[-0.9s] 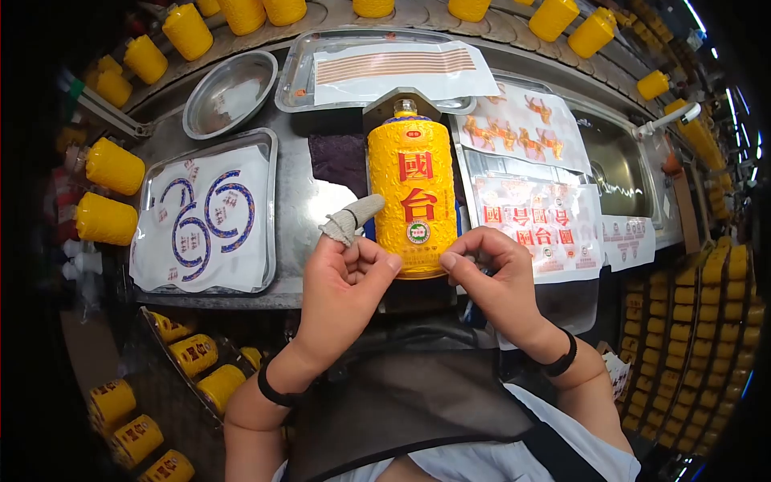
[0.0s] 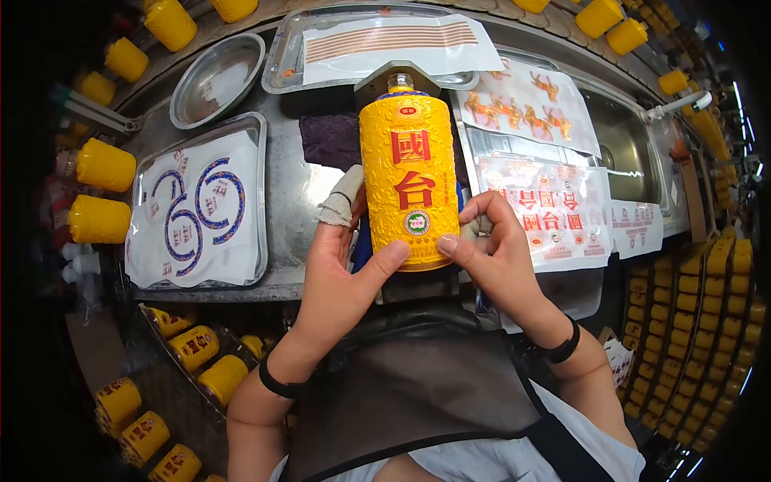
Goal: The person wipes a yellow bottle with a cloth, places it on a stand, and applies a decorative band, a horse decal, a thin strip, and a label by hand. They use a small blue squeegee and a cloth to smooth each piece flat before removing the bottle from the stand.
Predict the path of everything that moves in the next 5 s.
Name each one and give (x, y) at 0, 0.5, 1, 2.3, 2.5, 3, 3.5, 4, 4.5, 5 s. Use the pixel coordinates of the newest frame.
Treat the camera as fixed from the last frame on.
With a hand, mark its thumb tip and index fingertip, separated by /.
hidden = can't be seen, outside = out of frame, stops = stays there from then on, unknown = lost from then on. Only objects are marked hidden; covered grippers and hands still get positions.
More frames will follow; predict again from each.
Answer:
small blue squeegee: hidden hidden hidden hidden hidden hidden hidden hidden (496, 222) (470, 207)
right hand: (443, 238)/(465, 222) (440, 245)/(465, 221) (436, 247)/(465, 222) (448, 245)/(463, 222) (446, 245)/(463, 221) (455, 241)/(465, 220) (443, 244)/(462, 219) (443, 243)/(464, 218) (491, 221)/(504, 181) (453, 228)/(451, 198)

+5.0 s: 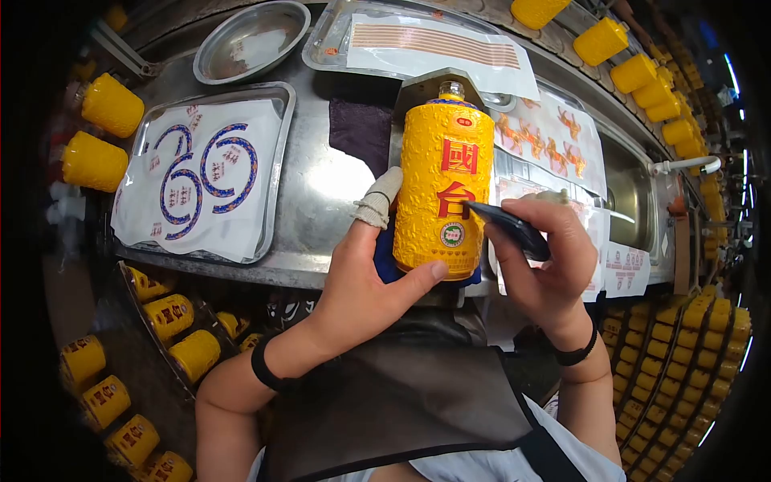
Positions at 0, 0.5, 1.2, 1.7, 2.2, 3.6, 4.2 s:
small blue squeegee: (511, 229) (491, 293) (504, 312) hidden hidden (497, 307) hidden
left hand: (438, 267)/(398, 180) (425, 266)/(396, 186) (414, 306)/(425, 257) (390, 301)/(379, 235) (424, 297)/(426, 249) (410, 278)/(393, 214) (439, 285)/(455, 227)
right hand: (487, 245)/(499, 218) (475, 301)/(495, 284) (508, 281)/(512, 268) (430, 307)/(421, 289) (471, 306)/(471, 292) (485, 257)/(496, 234) (484, 301)/(482, 287)

